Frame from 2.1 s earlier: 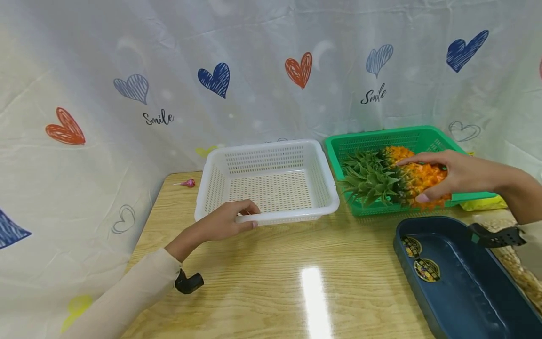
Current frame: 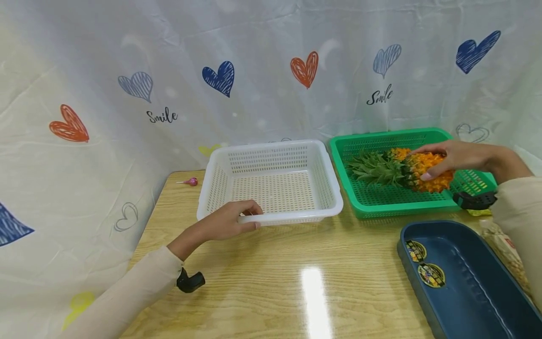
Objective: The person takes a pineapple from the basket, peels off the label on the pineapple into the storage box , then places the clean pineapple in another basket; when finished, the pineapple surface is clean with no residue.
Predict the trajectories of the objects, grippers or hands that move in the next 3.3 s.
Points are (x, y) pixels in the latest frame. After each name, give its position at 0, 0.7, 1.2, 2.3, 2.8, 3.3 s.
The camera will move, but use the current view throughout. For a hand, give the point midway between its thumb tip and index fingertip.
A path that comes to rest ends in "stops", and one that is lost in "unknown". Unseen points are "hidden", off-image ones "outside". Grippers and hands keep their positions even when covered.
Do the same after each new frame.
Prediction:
orange pineapple with green leaves: (413, 171) (408, 176) (406, 181) (404, 187) stops
right hand: (417, 163) (407, 168) (405, 172) (408, 177) (411, 176) (412, 170)

